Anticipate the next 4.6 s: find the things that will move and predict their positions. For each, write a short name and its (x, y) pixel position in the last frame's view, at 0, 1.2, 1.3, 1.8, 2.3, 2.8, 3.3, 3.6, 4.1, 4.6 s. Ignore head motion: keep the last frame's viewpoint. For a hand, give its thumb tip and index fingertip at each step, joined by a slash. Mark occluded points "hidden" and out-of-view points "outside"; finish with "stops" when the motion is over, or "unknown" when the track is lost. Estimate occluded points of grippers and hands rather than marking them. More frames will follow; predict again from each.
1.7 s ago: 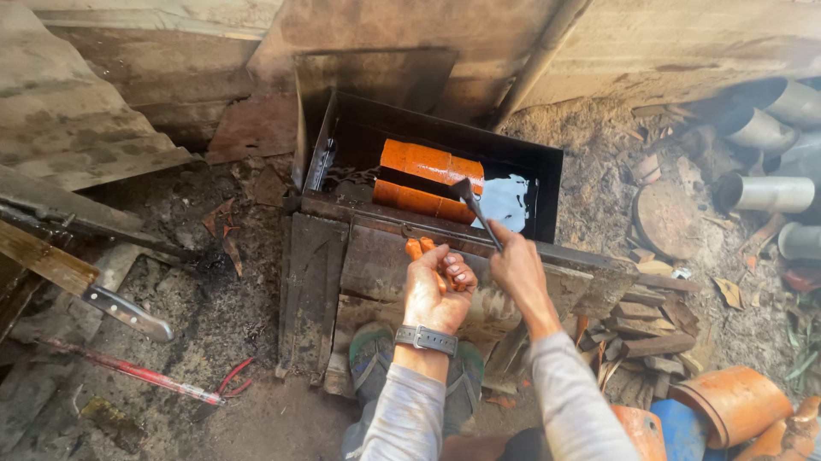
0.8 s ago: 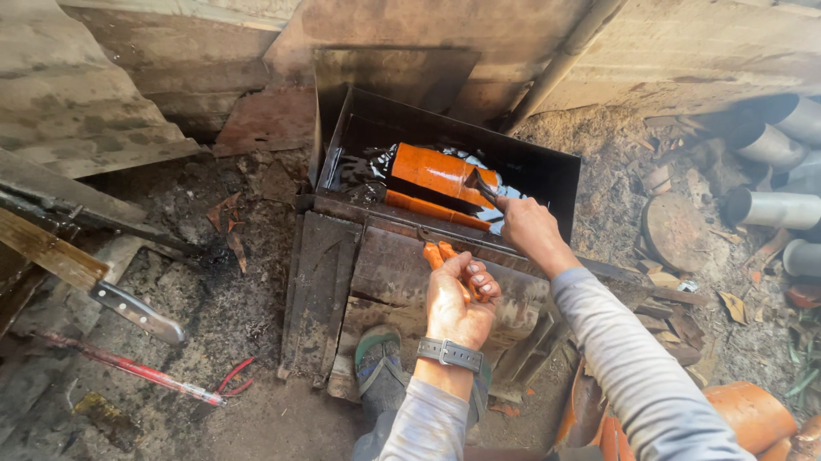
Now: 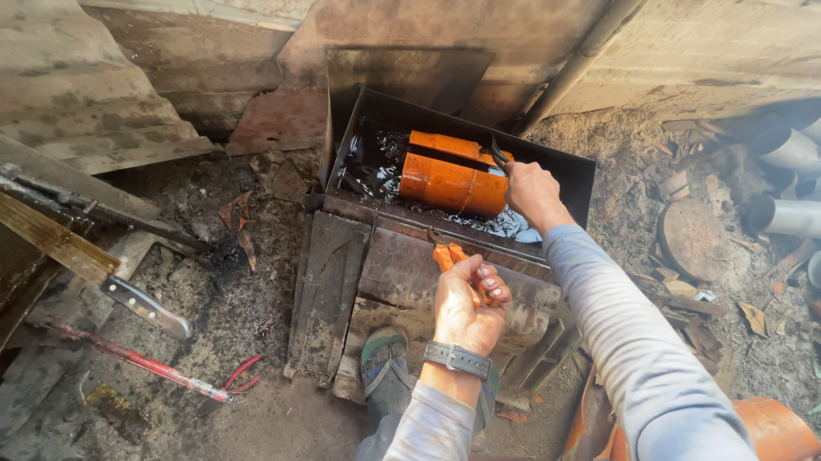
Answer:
black metal tongs: (502, 160) (526, 235) (537, 241) (540, 238) (500, 240) (475, 247) (467, 250) (466, 248) (463, 245) (487, 250)
orange-handled pliers: (450, 259) (498, 247) (502, 247) (508, 249) (475, 250) (454, 253) (447, 257) (446, 254) (443, 252) (395, 223)
left hand: (476, 256)/(474, 266) (529, 261)/(526, 271) (533, 267)/(526, 271) (539, 260)/(532, 266) (504, 260)/(503, 271) (484, 263)/(482, 267) (478, 266)/(477, 269) (477, 266)/(477, 268) (473, 266)/(474, 269) (404, 253)/(389, 240)
right hand: (517, 181)/(506, 171) (531, 293)/(536, 280) (543, 300)/(550, 281) (555, 302)/(559, 281) (526, 299)/(514, 279) (504, 299)/(492, 276) (500, 301)/(489, 278) (496, 301)/(485, 280) (491, 296)/(480, 276) (501, 300)/(498, 286)

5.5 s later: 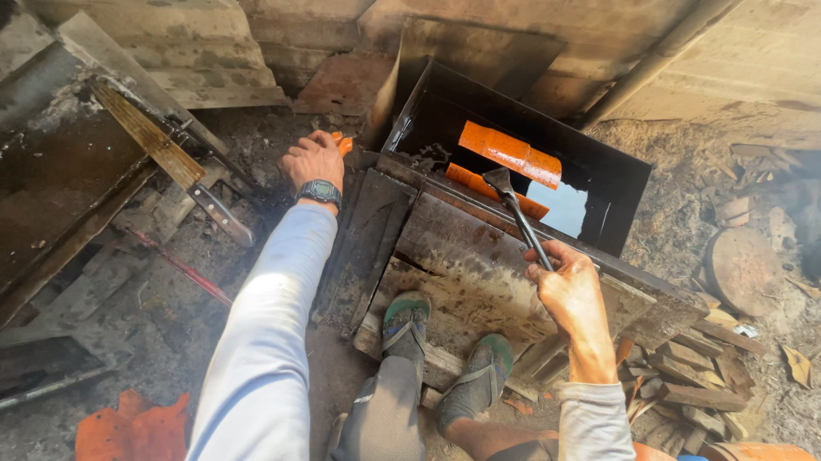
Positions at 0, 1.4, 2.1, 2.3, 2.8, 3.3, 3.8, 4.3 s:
slit orange pipe section: (505, 168) (505, 168) (505, 168) (505, 168) (505, 168) (511, 162) (526, 168) (525, 172)
black metal tongs: (521, 220) (560, 218) (565, 206) (550, 222) (545, 210) (548, 188) (562, 200) (569, 191)
orange-handled pliers: (340, 143) (438, 207) (496, 246) (503, 246) (510, 244) (509, 241) (503, 239) (493, 239)
left hand: (323, 153)/(309, 138) (446, 234)/(447, 241) (518, 251)/(518, 260) (526, 251)/(526, 258) (533, 249)/(533, 255) (531, 247)/(530, 254) (527, 244)/(527, 253) (518, 244)/(518, 250)
right hand: (529, 270)/(525, 258) (562, 265)/(562, 252) (586, 239)/(577, 225) (565, 238)/(557, 229) (555, 226)/(550, 216) (549, 198)/(550, 193) (567, 202)/(564, 201) (594, 228)/(581, 216)

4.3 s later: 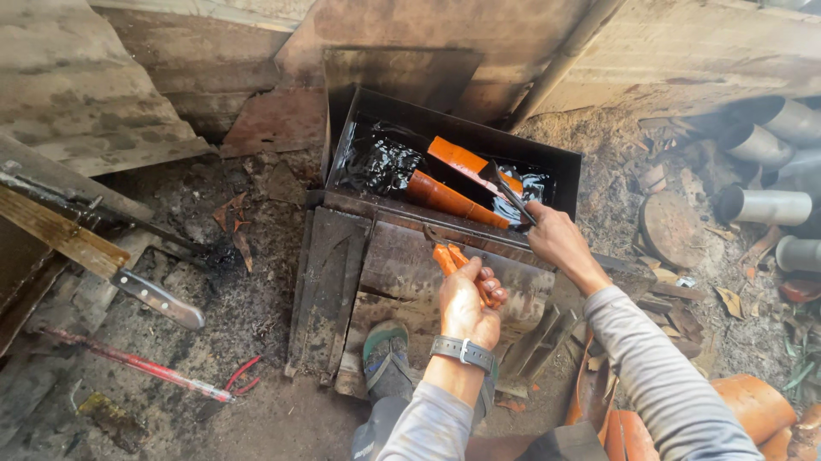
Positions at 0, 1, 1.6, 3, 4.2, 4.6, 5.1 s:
slit orange pipe section: (464, 183) (469, 180) (460, 168) (478, 182) (481, 172) (478, 174) (482, 165)
black metal tongs: (509, 193) (559, 214) (528, 174) (519, 193) (521, 211) (502, 229) (497, 216)
orange-handled pliers: (449, 259) (460, 257) (466, 253) (463, 256) (446, 254) stops
right hand: (539, 225)/(525, 215) (569, 229)/(567, 220) (544, 212)/(543, 207) (539, 217)/(536, 211) (529, 227)/(525, 219) (509, 242)/(509, 235) (504, 229)/(502, 224)

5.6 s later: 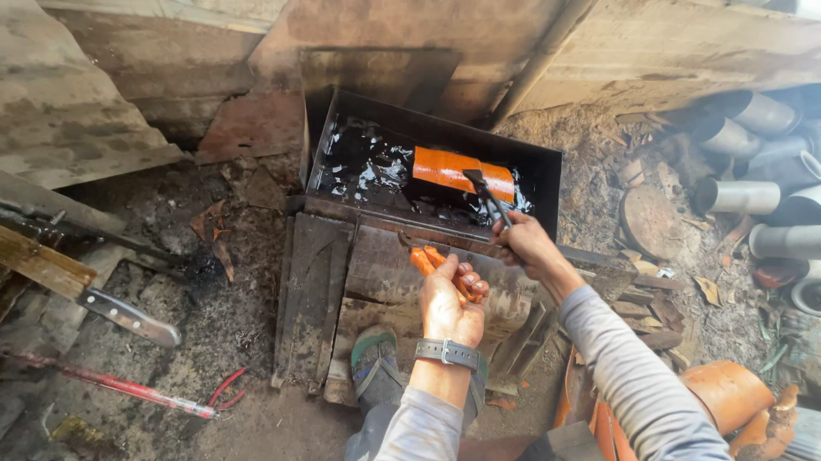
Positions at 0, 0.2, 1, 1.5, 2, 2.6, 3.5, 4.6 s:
slit orange pipe section: (463, 175) (463, 175) (470, 172) (465, 173) (466, 171) (463, 186) (461, 193) (454, 184)
black metal tongs: (491, 201) (509, 168) (494, 207) (492, 201) (490, 195) (509, 185) (502, 194) (488, 180)
orange-handled pliers: (427, 260) (428, 259) (421, 257) (415, 256) (412, 254) (420, 255) (434, 256) (441, 255)
left hand: (449, 255)/(452, 260) (450, 257)/(453, 264) (441, 253)/(443, 260) (435, 252)/(439, 261) (431, 251)/(434, 257) (442, 251)/(447, 261) (456, 253)/(459, 260) (463, 253)/(465, 261)
right hand: (500, 235)/(496, 228) (523, 195)/(516, 181) (532, 225)/(503, 210) (490, 214)/(501, 216) (520, 208)/(507, 203) (542, 200)/(527, 192) (531, 210)/(533, 210) (518, 199)/(516, 199)

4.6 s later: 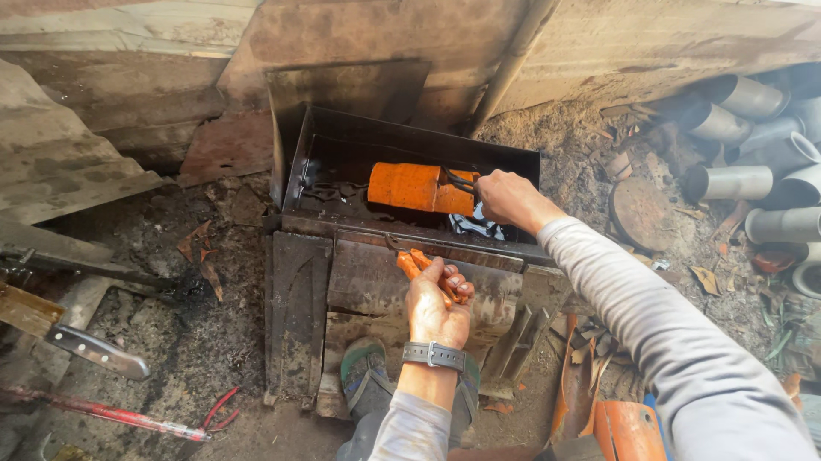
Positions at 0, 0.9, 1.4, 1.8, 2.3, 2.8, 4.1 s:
slit orange pipe section: (422, 190) (427, 173) (423, 163) (419, 158) (425, 165) (433, 192) (427, 204)
black metal tongs: (460, 182) (482, 202) (473, 182) (467, 182) (470, 151) (492, 183) (479, 198)
right hand: (492, 198)/(490, 198) (519, 237)/(492, 209) (505, 215)/(480, 190) (497, 209)/(477, 190) (491, 169)/(485, 162) (511, 195)/(506, 193) (511, 212)/(511, 212)

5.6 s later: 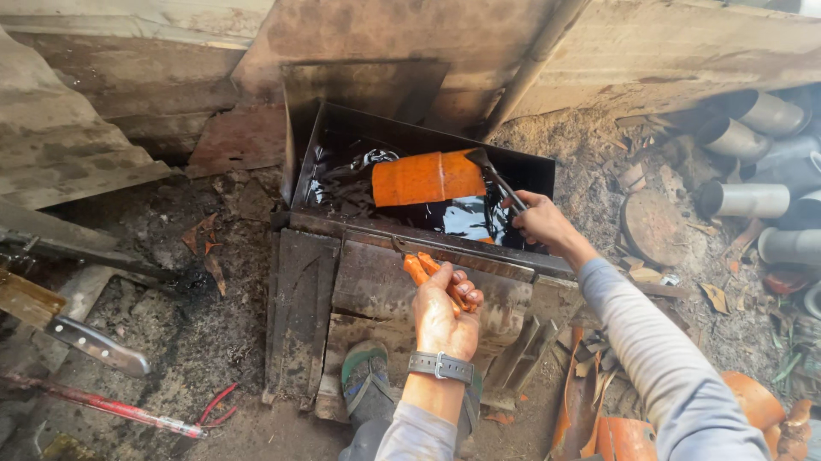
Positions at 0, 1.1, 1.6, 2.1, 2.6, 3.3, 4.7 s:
slit orange pipe section: (428, 179) (437, 192) (438, 192) (438, 195) (450, 201) (439, 199) (440, 199)
black metal tongs: (500, 182) (506, 223) (533, 230) (489, 178) (497, 193) (469, 176) (541, 222)
orange-handled pliers: (419, 266) (417, 269) (416, 268) (411, 267) (410, 269) (402, 270) (409, 270)
left hand: (444, 264)/(448, 271) (438, 265)/(442, 273) (440, 266)/(442, 271) (433, 265)/(437, 273) (434, 265)/(438, 273) (424, 265)/(428, 273) (432, 267)/(435, 272)
right hand: (520, 221)/(508, 209) (560, 253)/(540, 234) (579, 247)/(564, 236) (516, 202)/(492, 181) (521, 212)/(503, 197) (493, 188)/(476, 177) (552, 227)/(547, 230)

